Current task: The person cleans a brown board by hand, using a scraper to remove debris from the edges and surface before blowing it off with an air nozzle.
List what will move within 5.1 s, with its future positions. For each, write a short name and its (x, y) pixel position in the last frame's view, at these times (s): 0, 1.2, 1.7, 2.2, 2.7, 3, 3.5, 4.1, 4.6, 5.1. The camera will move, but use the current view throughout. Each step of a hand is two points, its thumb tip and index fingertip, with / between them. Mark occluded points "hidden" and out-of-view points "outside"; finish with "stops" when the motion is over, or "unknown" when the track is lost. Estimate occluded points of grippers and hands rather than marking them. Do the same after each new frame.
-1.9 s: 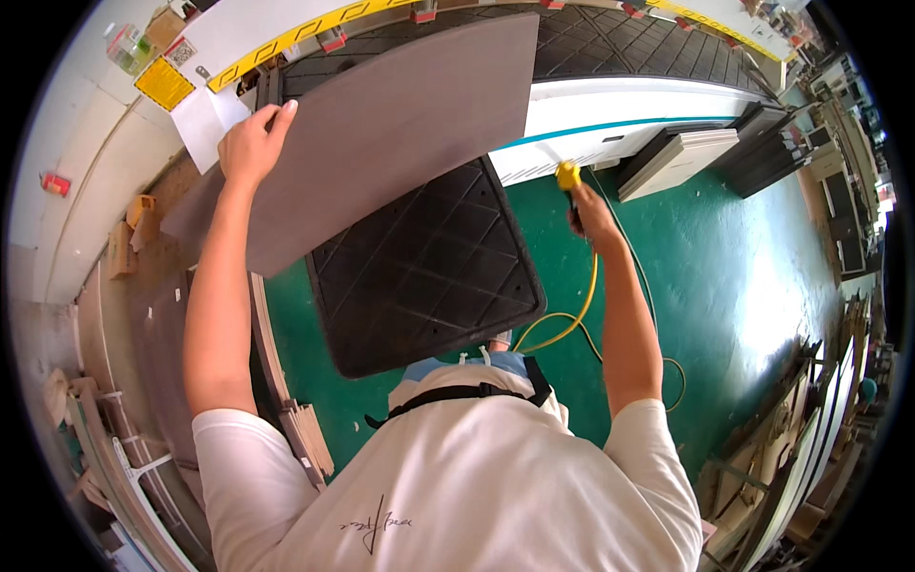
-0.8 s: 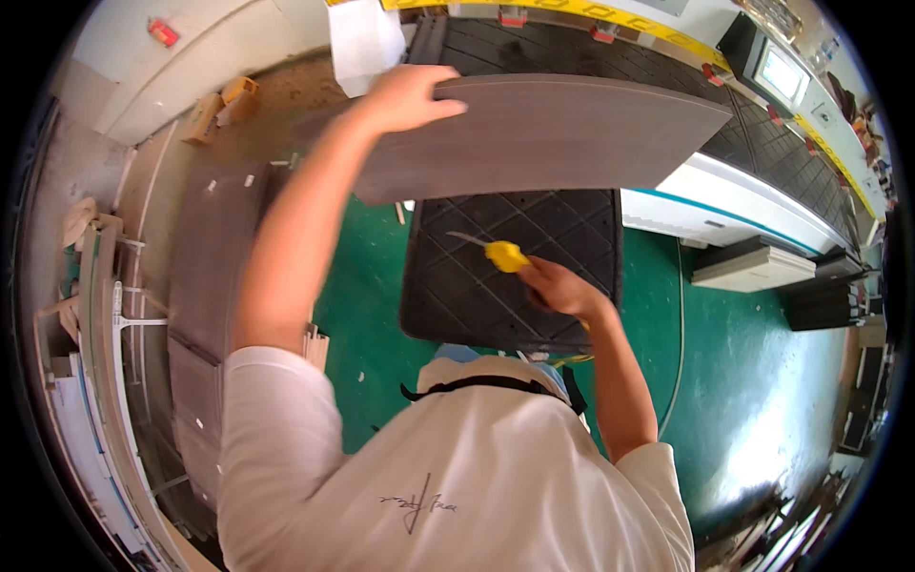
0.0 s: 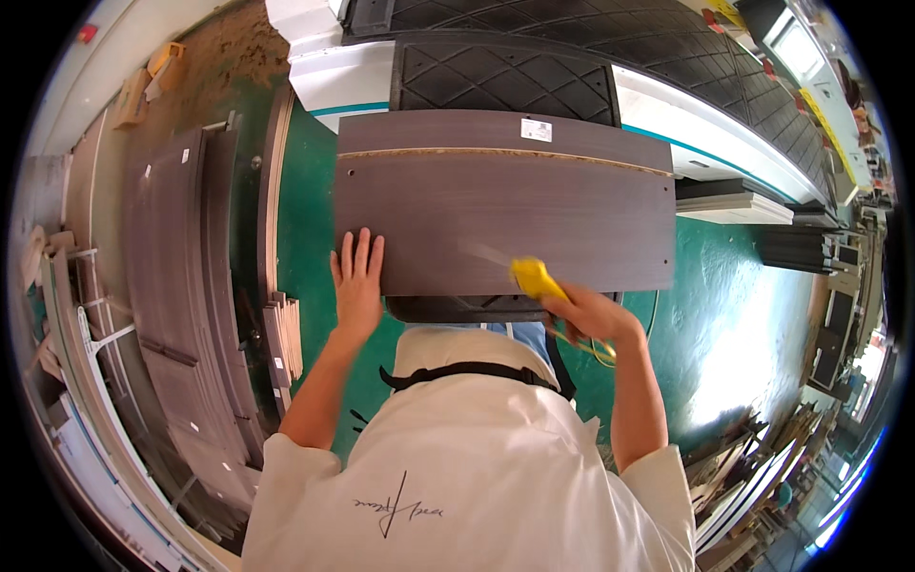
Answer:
yellow air blow gun with hose: (535, 279) (301, 307) (314, 299) (313, 299) (306, 309) (303, 318) (327, 306) (332, 347) (322, 333) (313, 313)
small metal scraper: hidden hidden (619, 135) (633, 140) (645, 145) (677, 153) (618, 132) (353, 130) (378, 161) (367, 296)
left hand: (370, 287)/(381, 243) (327, 303)/(324, 304) (344, 306)/(345, 305) (342, 306)/(343, 305) (331, 308)/(334, 316) (326, 314)/(331, 320) (352, 309)/(352, 306) (348, 348)/(344, 340) (337, 334)/(337, 331) (329, 314)/(321, 301)

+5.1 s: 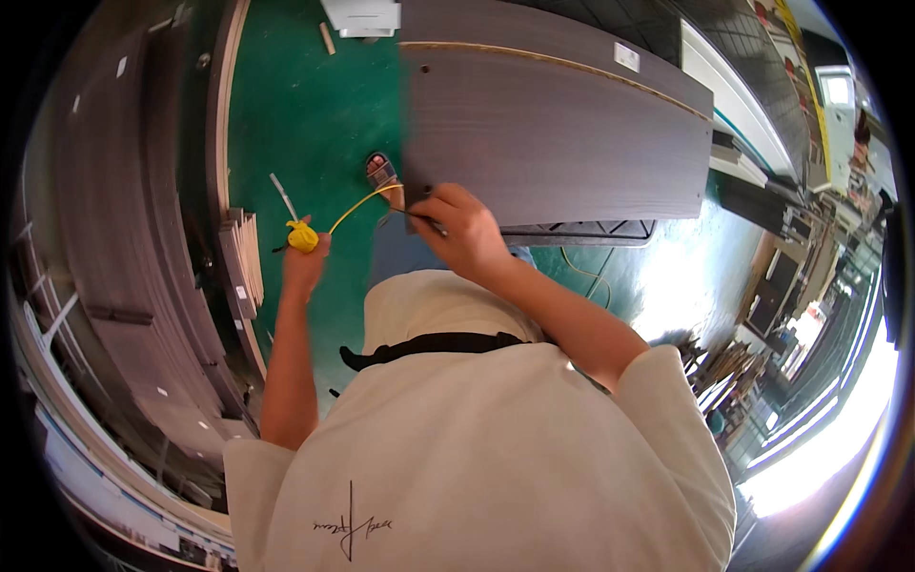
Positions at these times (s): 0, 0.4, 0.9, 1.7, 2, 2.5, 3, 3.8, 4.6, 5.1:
yellow air blow gun with hose: (302, 236) (322, 225) (243, 190) (327, 221) (315, 238) (266, 293) (532, 255) (284, 312) (280, 276) (526, 239)
small metal scraper: (415, 216) (625, 154) (392, 185) hidden hidden (677, 249) (677, 205) hidden hidden (694, 174)
left hand: (325, 236)/(309, 219) (354, 227)/(338, 205) (287, 181)/(264, 164) (369, 209)/(346, 218) (354, 224)/(334, 239) (291, 282)/(266, 265) (553, 269)/(511, 270) (306, 309)/(300, 333) (307, 281)/(288, 300) (549, 259)/(503, 250)
right hand: (421, 227)/(420, 223) (626, 163)/(626, 165) (391, 225)/(393, 219) (682, 211)/(685, 206) (698, 117)/(699, 116) (678, 247)/(678, 242) (678, 212)/(676, 210) (570, 190)/(570, 187) (492, 81)/(496, 81) (694, 181)/(693, 184)

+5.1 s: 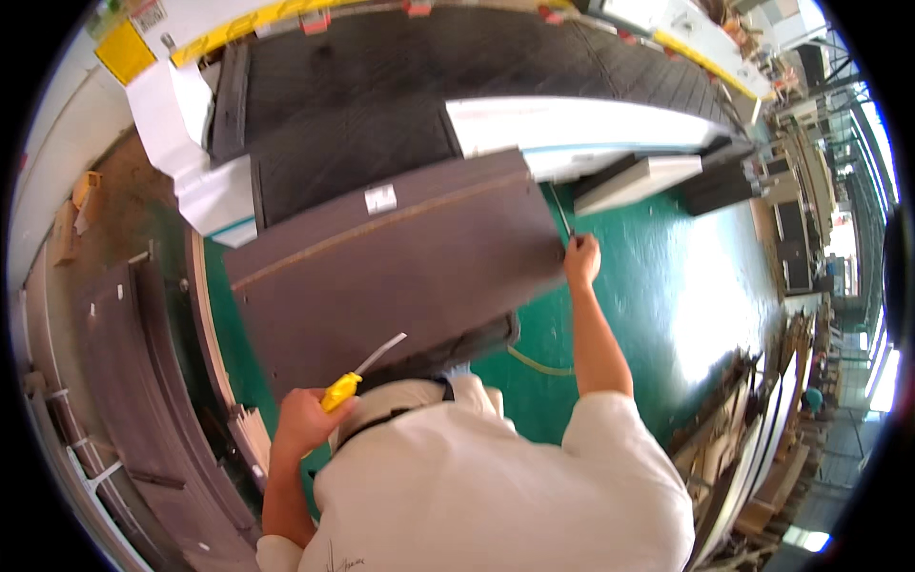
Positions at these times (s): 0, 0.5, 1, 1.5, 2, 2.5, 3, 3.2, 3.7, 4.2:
brown wooden board: (400, 279) (400, 279) (400, 279) (400, 279) (399, 262) (379, 288) (432, 248) (444, 231) (427, 196) (403, 137)
yellow air blow gun with hose: (340, 390) (384, 335) (295, 276) (297, 305) (437, 229) (593, 223) (543, 346) (518, 335) (550, 264) (482, 142)
small metal scraper: (570, 232) outside hidden hidden hidden hidden hidden hidden hidden hidden
left hand: (355, 401)/(335, 403) (404, 343)/(369, 359) (304, 279)/(318, 285) (310, 329)/(331, 318) (270, 343)/(281, 340) (294, 412)/(303, 402) (460, 379)/(441, 377) (454, 361)/(413, 359) (502, 330)/(443, 309) (476, 272)/(426, 241)
right hand: (573, 239)/(576, 241) outside (362, 175)/(349, 144) (313, 290)/(313, 306) (447, 222)/(464, 236) (607, 219)/(601, 227) (560, 340)/(546, 336) (546, 327)/(522, 322) (570, 257)/(553, 265) (484, 158)/(467, 166)

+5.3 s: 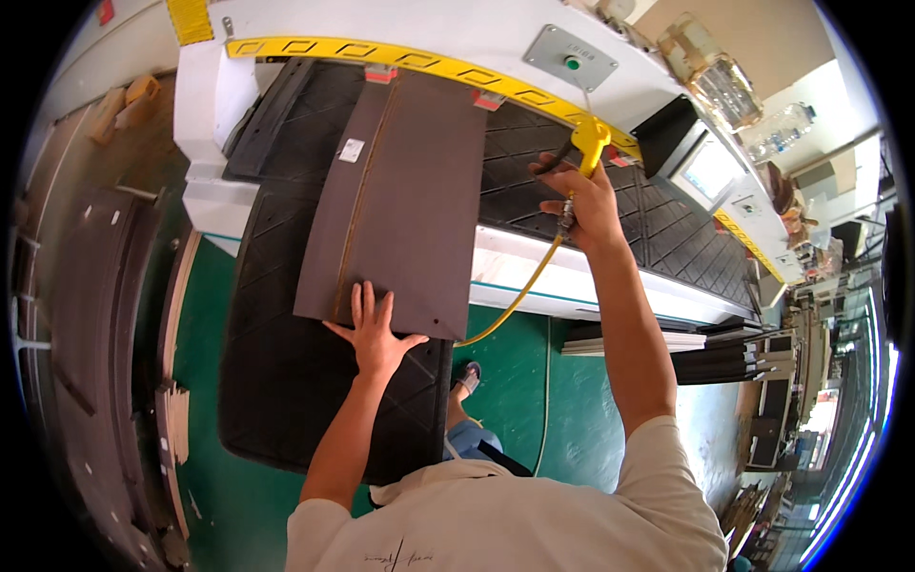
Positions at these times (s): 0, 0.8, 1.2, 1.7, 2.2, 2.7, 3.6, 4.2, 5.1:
brown wooden board: (400, 193) (395, 198) (401, 202) (411, 207) (417, 205) (413, 204) stops
yellow air blow gun with hose: (590, 139) (479, 266) (523, 288) (687, 390) (550, 453) (518, 436) (569, 490) (562, 500) (544, 428)
left hand: (422, 340)/(391, 293) (420, 337)/(388, 295) (413, 329)/(381, 289) (410, 323)/(377, 283) (400, 322)/(368, 288) (400, 323)/(362, 292) (404, 327)/(369, 298) stops
right hand: (560, 174)/(566, 147) (479, 294)/(481, 273) (525, 314)/(541, 288) (672, 399)/(676, 393) (543, 472)/(539, 466) (514, 457)/(511, 450) (573, 513)/(544, 510) (566, 526)/(542, 523) (530, 437)/(530, 438)

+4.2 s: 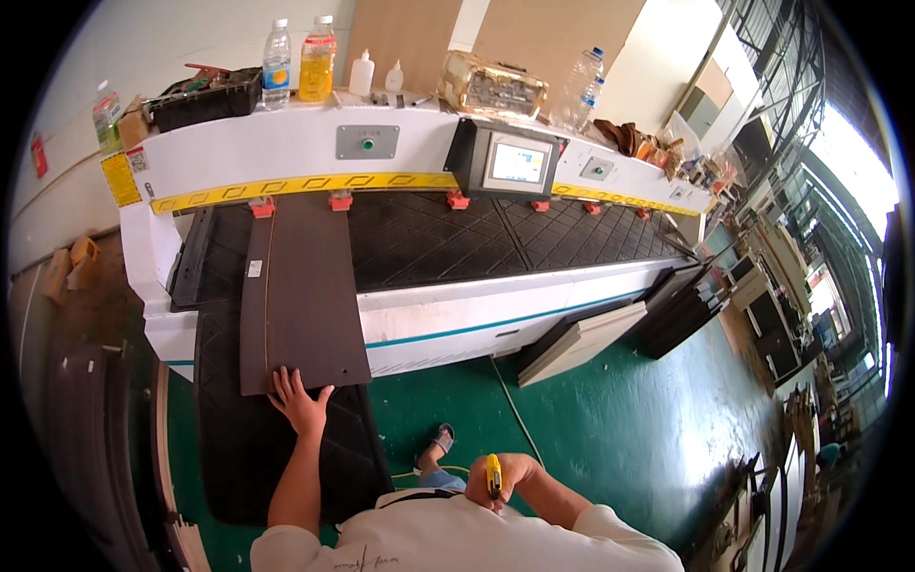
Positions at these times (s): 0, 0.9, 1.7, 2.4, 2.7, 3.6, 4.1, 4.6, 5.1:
yellow air blow gun with hose: (493, 475) (482, 435) (506, 436) (476, 455) (473, 454) (478, 448) (510, 442) (441, 428) (417, 425)
left hand: (327, 389)/(294, 371) (328, 388)/(294, 371) (331, 389)/(296, 371) (331, 388)/(295, 370) (330, 387)/(294, 370) (365, 390)/(344, 371) (371, 377)/(342, 370) (371, 378)/(338, 368) (366, 403)/(339, 393)
right hand: (507, 497)/(490, 505) (471, 446)/(475, 448) (491, 449)/(487, 451) (467, 471)/(464, 475) (462, 469)/(461, 475) (466, 461)/(462, 466) (494, 445)/(487, 445) (464, 432)/(432, 443) (432, 431)/(434, 452)

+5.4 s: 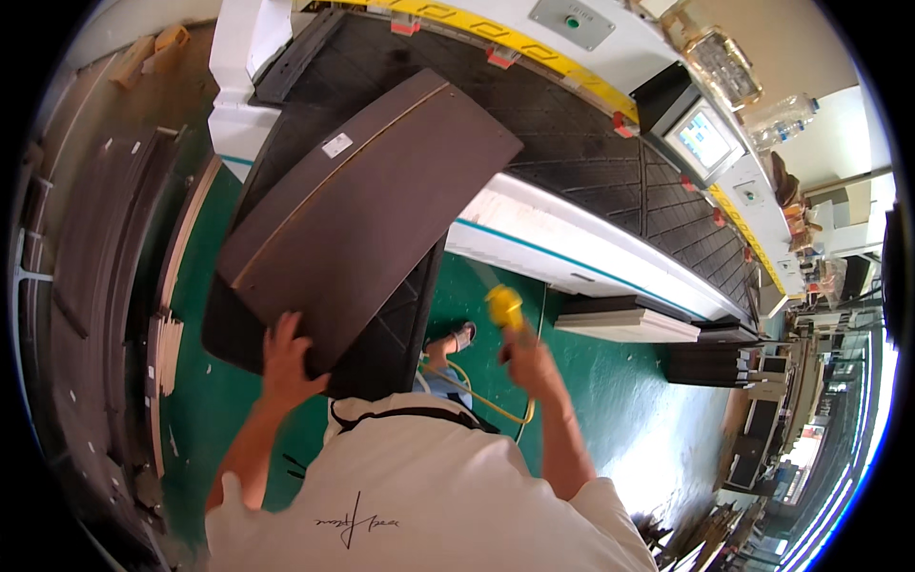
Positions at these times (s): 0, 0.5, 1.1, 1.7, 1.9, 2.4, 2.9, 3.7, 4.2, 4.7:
brown wooden board: (365, 207) (329, 298) (328, 301) (345, 288) (398, 272) (441, 201) (399, 164) (410, 131) stops
yellow air blow gun with hose: (505, 306) (505, 316) (495, 310) (514, 269) (568, 315) (475, 336) (476, 329) (559, 168) (583, 67) (568, 140)
left hand: (320, 375)/(305, 347) (194, 378)/(184, 388) (193, 381)/(183, 388) (213, 333)/(195, 340) (289, 289)/(262, 279) (420, 282)/(412, 257) (413, 308)/(383, 262) (424, 261)/(397, 210) stops
right hand: (506, 335)/(505, 328) (513, 335)/(515, 328) (500, 332)/(506, 320) (499, 299)/(497, 286) (541, 333)/(542, 320) (459, 367)/(456, 352) (459, 353)/(462, 349) (547, 206)/(538, 180) (557, 90)/(563, 83) (557, 187)/(552, 156)

